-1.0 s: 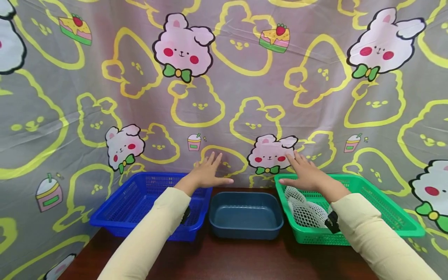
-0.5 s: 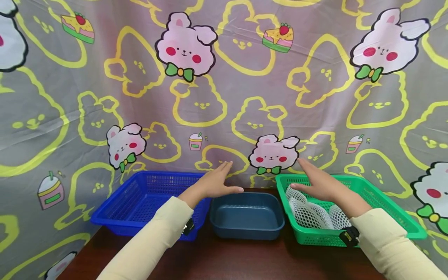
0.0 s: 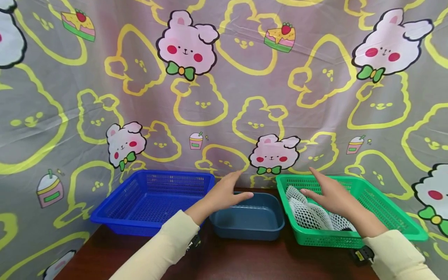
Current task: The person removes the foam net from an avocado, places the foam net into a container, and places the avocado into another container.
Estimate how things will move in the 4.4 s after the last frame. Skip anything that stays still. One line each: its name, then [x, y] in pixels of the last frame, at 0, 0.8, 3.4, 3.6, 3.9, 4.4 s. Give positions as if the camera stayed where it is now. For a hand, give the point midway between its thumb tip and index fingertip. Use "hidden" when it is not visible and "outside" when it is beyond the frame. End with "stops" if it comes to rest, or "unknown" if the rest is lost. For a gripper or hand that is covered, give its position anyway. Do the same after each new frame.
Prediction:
white foam net: [305, 216] [305, 216] hidden [300, 211] [302, 206] [305, 200]
dark green avocado: [307, 219] [307, 219] hidden [302, 213] [305, 209] [307, 202]
left hand: [248, 183] [273, 209] [294, 225] stops
right hand: [306, 180] [311, 197] unknown

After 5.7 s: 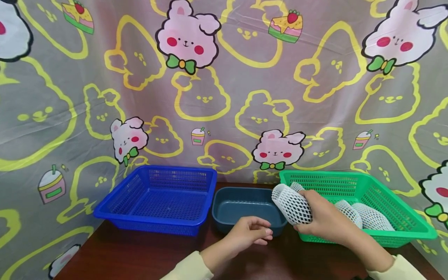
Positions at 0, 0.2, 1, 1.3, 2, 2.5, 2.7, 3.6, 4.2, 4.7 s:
white foam net: [293, 205] [289, 208] [269, 227] [263, 234] [254, 248] [249, 251] [249, 250] [251, 249] stops
dark green avocado: [296, 208] [292, 211] [274, 228] [267, 235] [258, 249] [253, 251] [253, 251] [254, 250] stops
left hand: [271, 230] [267, 231] [247, 237] [242, 240] [231, 241] [230, 246] [230, 246] [235, 250] [236, 250] [238, 248]
right hand: [294, 212] [290, 215] [273, 231] [267, 239] [257, 251] [252, 254] [251, 253] [253, 250] [260, 251] unknown

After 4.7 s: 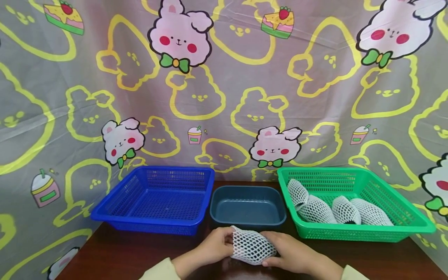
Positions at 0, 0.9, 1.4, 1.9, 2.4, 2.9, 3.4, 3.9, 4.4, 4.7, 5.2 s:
white foam net: [252, 247] [253, 247] [252, 247] [251, 247] [248, 247] [251, 246] [251, 246] [248, 247] [252, 247] [258, 243] [264, 227]
dark green avocado: [254, 247] [253, 247] [251, 247] [246, 246] [240, 245] [234, 243] [231, 243] [231, 244] [228, 244] [226, 243] [224, 242]
left hand: [236, 247] [237, 249] [236, 249] [233, 251] [233, 251] [233, 246] [231, 246] [231, 246] [229, 246] [226, 245] [221, 242]

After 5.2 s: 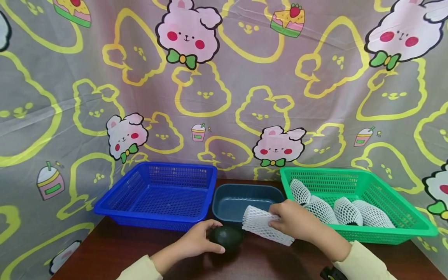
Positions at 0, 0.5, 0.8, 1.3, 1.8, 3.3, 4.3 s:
white foam net: [267, 226] [257, 205] [249, 196] [242, 196] [232, 200] [231, 205] [233, 204]
right hand: [272, 225] [262, 205] [255, 196] [245, 198] [235, 203] [235, 209] [236, 201]

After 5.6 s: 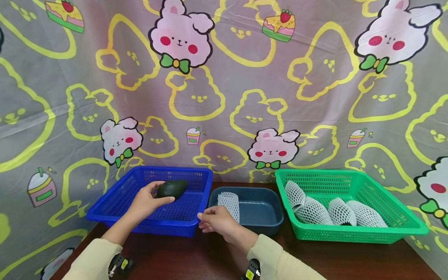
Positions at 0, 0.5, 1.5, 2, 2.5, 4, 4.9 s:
dark green avocado: [171, 190] [152, 189] [138, 201] [131, 207] [132, 207] [131, 207] hidden
left hand: [169, 191] [149, 191] unknown
right hand: [197, 217] [197, 217] [197, 219] [197, 219] [197, 218] [203, 214] [240, 198]

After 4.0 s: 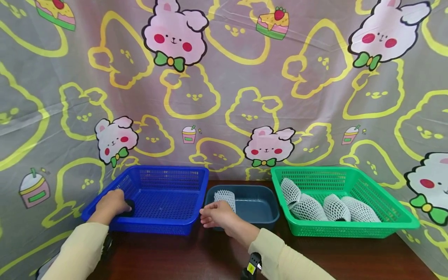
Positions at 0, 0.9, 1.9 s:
left hand: [124, 206] [146, 189] [221, 199]
right hand: [199, 213] [236, 196] [279, 189]

